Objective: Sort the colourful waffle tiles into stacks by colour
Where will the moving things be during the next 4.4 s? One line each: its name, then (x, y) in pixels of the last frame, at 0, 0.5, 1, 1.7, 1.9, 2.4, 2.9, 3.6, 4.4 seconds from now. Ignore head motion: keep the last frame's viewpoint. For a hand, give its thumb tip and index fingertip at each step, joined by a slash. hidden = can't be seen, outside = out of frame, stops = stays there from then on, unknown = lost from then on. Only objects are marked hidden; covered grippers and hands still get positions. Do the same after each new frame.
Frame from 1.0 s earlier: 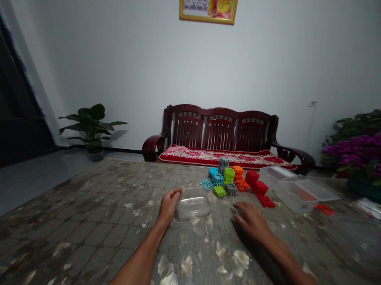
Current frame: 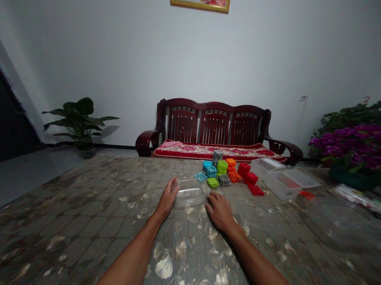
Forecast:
left hand: (178, 185)/(176, 177) (176, 182)/(176, 178) (177, 182)/(177, 178) (178, 181)/(177, 177) (181, 186)/(179, 176) (187, 203)/(184, 180) (185, 203)/(183, 181) stops
right hand: (207, 204)/(205, 197) (208, 204)/(205, 199) (208, 204)/(205, 199) (208, 205)/(204, 200) (209, 205)/(205, 199) (209, 206)/(204, 198) (209, 206)/(204, 200) (212, 207)/(208, 199) (229, 192)/(232, 181)

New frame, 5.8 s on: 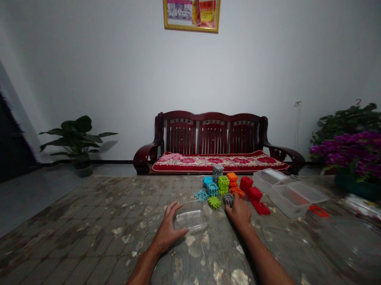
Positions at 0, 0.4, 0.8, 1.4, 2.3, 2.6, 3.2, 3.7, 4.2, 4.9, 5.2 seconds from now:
clear plastic container: (190, 217) (191, 216) (192, 216) (192, 217) (192, 217) (192, 217) (192, 217) (192, 221) (193, 223) stops
short stack of grey waffle tiles: (229, 199) (241, 203) (237, 204) (242, 204) stops
green open-centre waffle tile: (223, 179) (223, 179) (223, 179) (223, 179) (222, 179) (222, 179) (221, 207) (221, 215) (216, 211) (186, 226) (186, 226)
left hand: (184, 229)/(183, 206) (184, 228)/(183, 205) (185, 228)/(183, 204) (185, 229)/(183, 205) (184, 230)/(184, 205) (184, 230)/(183, 205) (185, 229)/(183, 204) (184, 234)/(182, 205) (186, 237)/(184, 206) stops
right hand: (230, 204)/(235, 197) (242, 208)/(247, 199) (236, 207)/(239, 197) unknown

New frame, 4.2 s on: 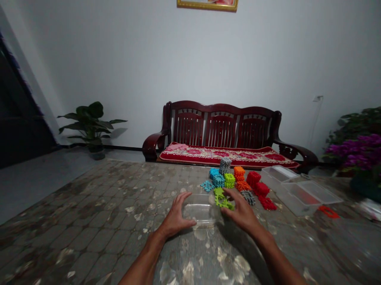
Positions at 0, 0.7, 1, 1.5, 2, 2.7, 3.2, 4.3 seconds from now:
green open-centre waffle tile: (222, 202) (192, 212) (192, 212) (192, 212) (192, 212) (192, 212) hidden hidden
green open-centre waffle tile: hidden (226, 210) (227, 207) (225, 205) (207, 214) stops
green open-centre waffle tile: hidden hidden hidden hidden (226, 209) (228, 202) (192, 209) (191, 208)
right hand: (224, 208)/(221, 190) (225, 204)/(223, 192) (230, 215)/(227, 197) (227, 206)/(226, 189) (227, 206)/(222, 194) (231, 208)/(231, 193) (207, 205)/(203, 192) (222, 205)/(221, 189)

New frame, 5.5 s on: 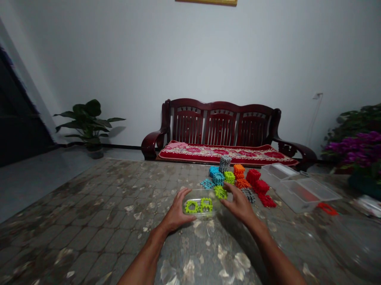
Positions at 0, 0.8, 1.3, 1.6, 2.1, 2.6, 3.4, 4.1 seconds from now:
green open-centre waffle tile: (221, 192) (205, 203) stops
green solid waffle tile: (220, 191) (220, 191) (220, 191) (220, 191) (220, 191) (220, 189) (190, 204) (190, 204)
right hand: (223, 200)/(222, 183) (227, 196)/(226, 186) (231, 180)/(234, 172) (228, 177)/(232, 173) (229, 184)/(229, 179) (221, 192)/(224, 187) (206, 195)/(203, 185) (221, 196)/(223, 186)

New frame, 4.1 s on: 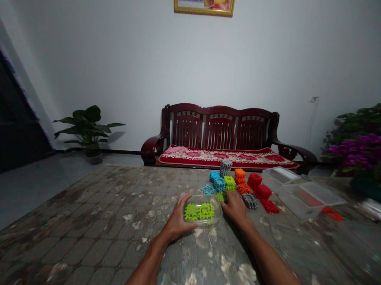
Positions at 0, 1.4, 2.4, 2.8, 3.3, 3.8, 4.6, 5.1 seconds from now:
green solid waffle tile: (221, 197) (207, 210) hidden hidden hidden hidden hidden hidden
green solid waffle tile: hidden (222, 197) (204, 209) stops
right hand: (222, 201)/(224, 192) (223, 202)/(224, 191) (212, 211)/(207, 193) (230, 192)/(227, 184) (233, 191)/(235, 177) (235, 192)/(236, 178) (248, 202)/(245, 196) (255, 197)/(254, 192)

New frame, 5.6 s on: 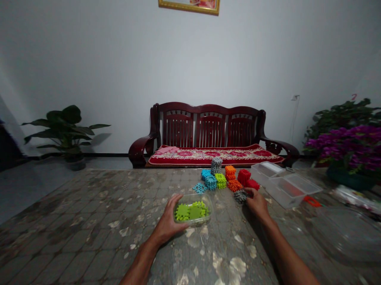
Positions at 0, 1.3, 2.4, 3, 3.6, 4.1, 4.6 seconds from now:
stack of green waffle tiles: (220, 181) (220, 181) (220, 181) (219, 181) (219, 181) (220, 185) (223, 196)
right hand: (249, 199)/(244, 189) (220, 198)/(217, 192) (223, 194)/(220, 188) (219, 188)/(229, 177) (218, 185)/(229, 175) (220, 191)/(229, 180) (224, 205)/(232, 188)

